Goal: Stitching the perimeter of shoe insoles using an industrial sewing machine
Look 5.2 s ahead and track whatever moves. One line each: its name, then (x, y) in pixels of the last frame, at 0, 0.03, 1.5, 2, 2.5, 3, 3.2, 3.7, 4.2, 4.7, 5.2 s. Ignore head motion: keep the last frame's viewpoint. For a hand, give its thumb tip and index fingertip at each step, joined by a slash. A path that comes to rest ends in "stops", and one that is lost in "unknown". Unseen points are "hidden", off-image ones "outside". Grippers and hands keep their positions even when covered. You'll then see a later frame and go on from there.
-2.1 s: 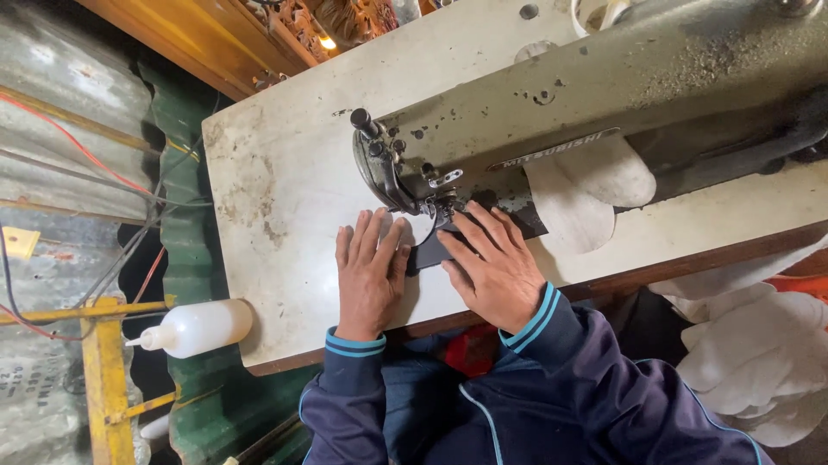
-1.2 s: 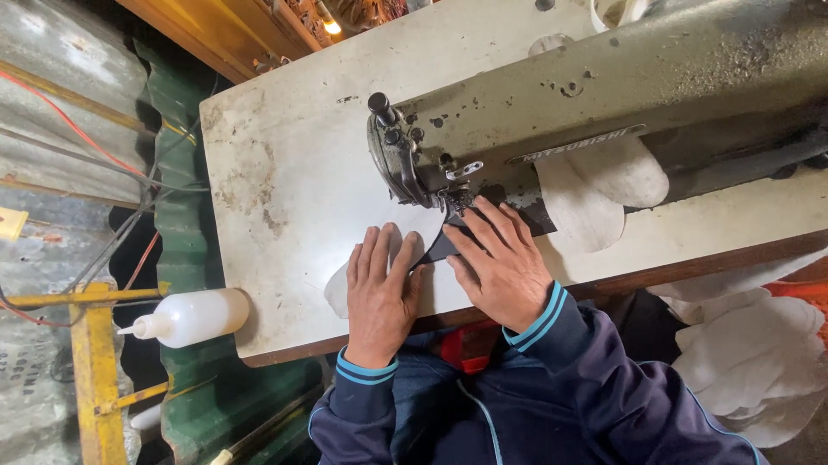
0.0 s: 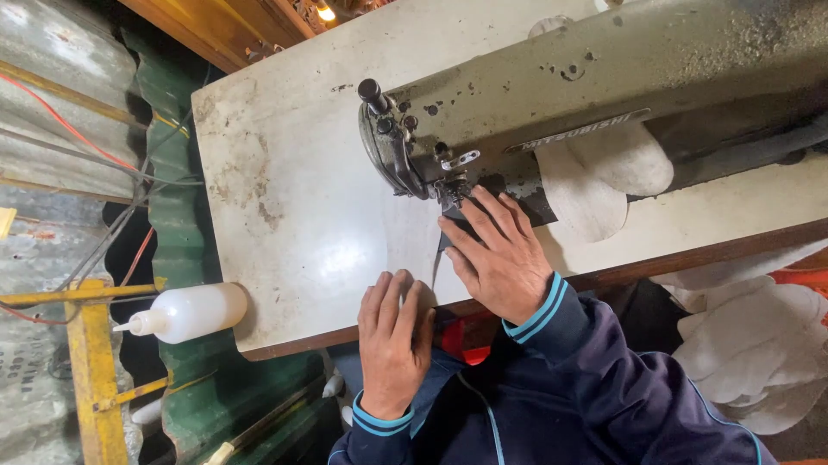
white fabric shoe insole: (410, 262) (410, 263) (434, 244) (429, 220) (420, 207) (408, 199) (398, 188) (390, 161) (378, 157) (378, 207) (394, 248)
left hand: (428, 312)/(419, 284) (429, 313)/(420, 285) (435, 262)/(428, 230) (435, 250)/(411, 203) (425, 233)/(405, 192) (428, 234)/(409, 194) (424, 227)/(406, 187) (417, 211)/(407, 182) (418, 208)/(407, 183) (423, 230)/(416, 204) (430, 249)/(414, 221)
right hand: (449, 249)/(443, 221) (449, 249)/(444, 221) (466, 240)/(455, 217) (465, 242)/(453, 217) (461, 239)/(449, 217) (449, 245)/(441, 220) stops

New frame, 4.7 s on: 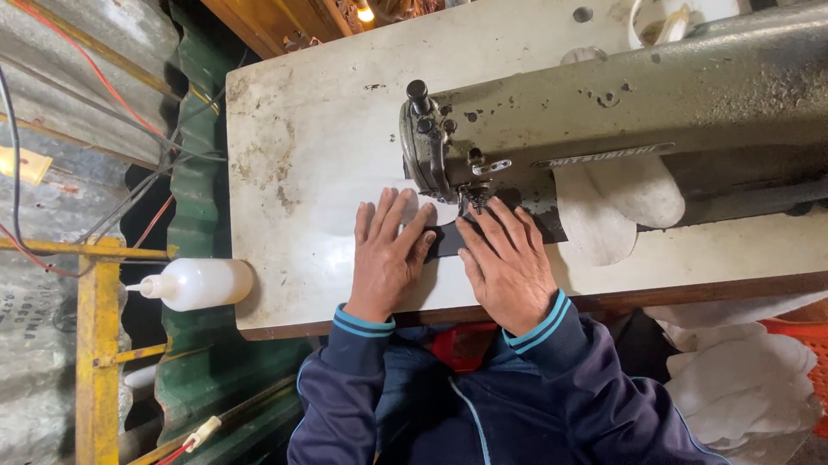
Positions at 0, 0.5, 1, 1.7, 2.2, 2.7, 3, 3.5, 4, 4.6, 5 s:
white fabric shoe insole: (395, 207) (406, 248) (449, 263) (446, 249) (444, 235) (442, 221) (442, 214) (439, 205) (432, 192) (418, 178) (407, 175)
left hand: (436, 235)/(432, 209) (440, 254)/(428, 226) (467, 297)/(458, 264) (457, 282)/(440, 237) (448, 264)/(434, 221) (437, 243)/(429, 205) (437, 239)/(427, 202) (444, 245)/(426, 202) (437, 233)/(425, 202) (430, 218)/(423, 206) (429, 214)/(423, 208)
right hand: (461, 252)/(459, 224) (461, 251)/(459, 225) (471, 248)/(463, 225) (473, 246)/(466, 223) (472, 246)/(466, 222) (478, 245)/(467, 222) (477, 247)/(468, 222) (471, 249)/(467, 221) (468, 250)/(468, 221) stops

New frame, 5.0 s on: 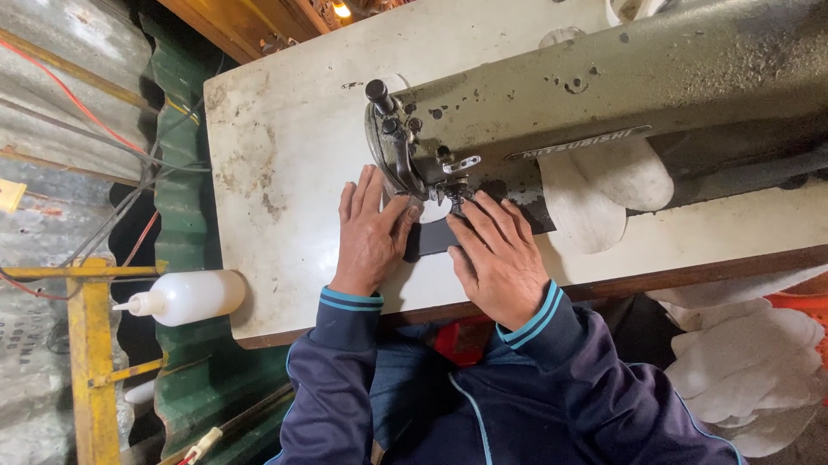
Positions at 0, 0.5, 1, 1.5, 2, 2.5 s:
white fabric shoe insole: (391, 173) (375, 197) (376, 241) (401, 258) (416, 263) (428, 256)
left hand: (415, 211)/(409, 205) (416, 226)/(411, 203) (426, 246)/(417, 216) (429, 262)/(417, 229) (442, 278)/(428, 243) (438, 290)/(430, 259)

